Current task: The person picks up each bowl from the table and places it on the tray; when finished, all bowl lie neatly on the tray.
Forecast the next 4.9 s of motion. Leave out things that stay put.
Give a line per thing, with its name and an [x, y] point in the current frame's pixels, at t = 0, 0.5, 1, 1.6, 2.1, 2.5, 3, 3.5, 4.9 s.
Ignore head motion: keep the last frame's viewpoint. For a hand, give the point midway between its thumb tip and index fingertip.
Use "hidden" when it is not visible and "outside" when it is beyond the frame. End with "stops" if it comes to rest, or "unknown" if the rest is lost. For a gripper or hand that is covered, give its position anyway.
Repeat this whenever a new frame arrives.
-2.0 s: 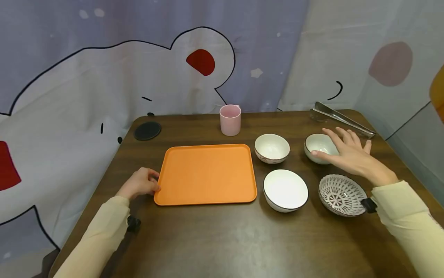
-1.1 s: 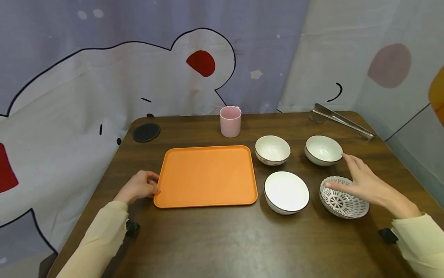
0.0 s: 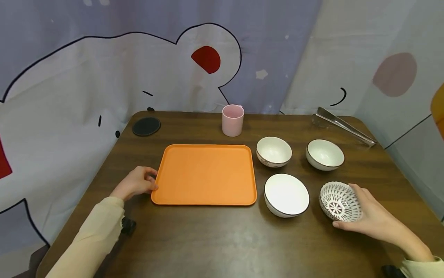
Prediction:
black-and-white patterned bowl: [341, 203] [341, 202] [353, 188] [344, 179] [330, 174] [319, 169] [308, 162] [296, 159] [263, 155]
right hand: [337, 202] [335, 201] [348, 187] [339, 178] [325, 172] [317, 168] [303, 161] [292, 159] [259, 155]

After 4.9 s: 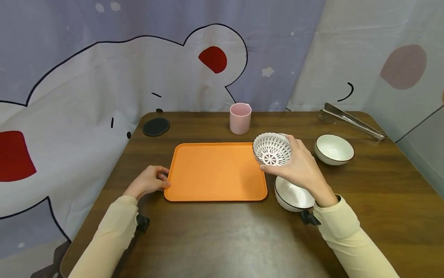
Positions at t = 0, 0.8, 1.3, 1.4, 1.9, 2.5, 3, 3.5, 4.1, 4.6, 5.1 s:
black-and-white patterned bowl: [273, 151] [254, 150] [245, 149] [243, 149] [235, 149] [230, 149] [224, 149] [215, 149] [207, 150] [204, 148] [198, 148]
right hand: [269, 151] [251, 151] [242, 151] [240, 150] [235, 149] [229, 149] [222, 150] [213, 150] [207, 150] [203, 148] [198, 147]

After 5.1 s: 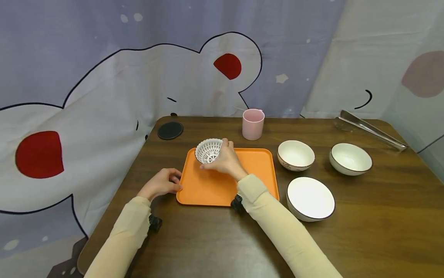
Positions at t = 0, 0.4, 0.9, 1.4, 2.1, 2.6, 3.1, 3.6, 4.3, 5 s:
right hand: [211, 152] [209, 152] [209, 152] [212, 150] [217, 147] [224, 147] [232, 146] [241, 145] [254, 143] [266, 141]

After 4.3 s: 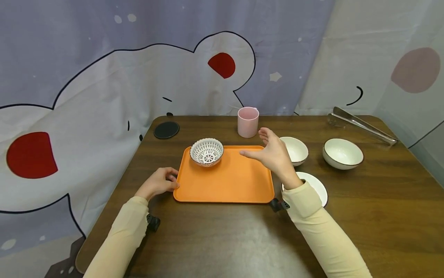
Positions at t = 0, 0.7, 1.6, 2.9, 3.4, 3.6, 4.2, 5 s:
right hand: [249, 140] [261, 137] [277, 138] unknown

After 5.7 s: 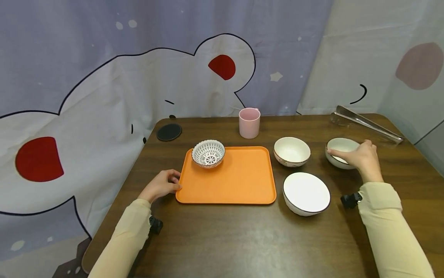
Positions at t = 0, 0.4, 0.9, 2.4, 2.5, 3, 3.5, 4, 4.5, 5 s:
pale green bowl with dark rim: [345, 154] [345, 153] [345, 153] [343, 149] [342, 148] [338, 148] [334, 147] [328, 147] [320, 149] [308, 151]
right hand: [344, 146] [343, 151] [342, 153] [341, 147] [340, 146] [336, 146] [332, 145] [325, 146] [316, 148] [306, 150]

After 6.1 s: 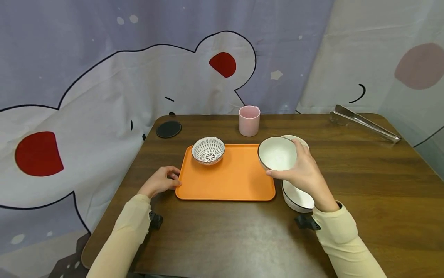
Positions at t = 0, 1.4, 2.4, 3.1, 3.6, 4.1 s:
pale green bowl with dark rim: [278, 155] [253, 159] [248, 155] [247, 152] stops
right hand: [272, 155] [251, 158] [247, 155] [245, 151] stops

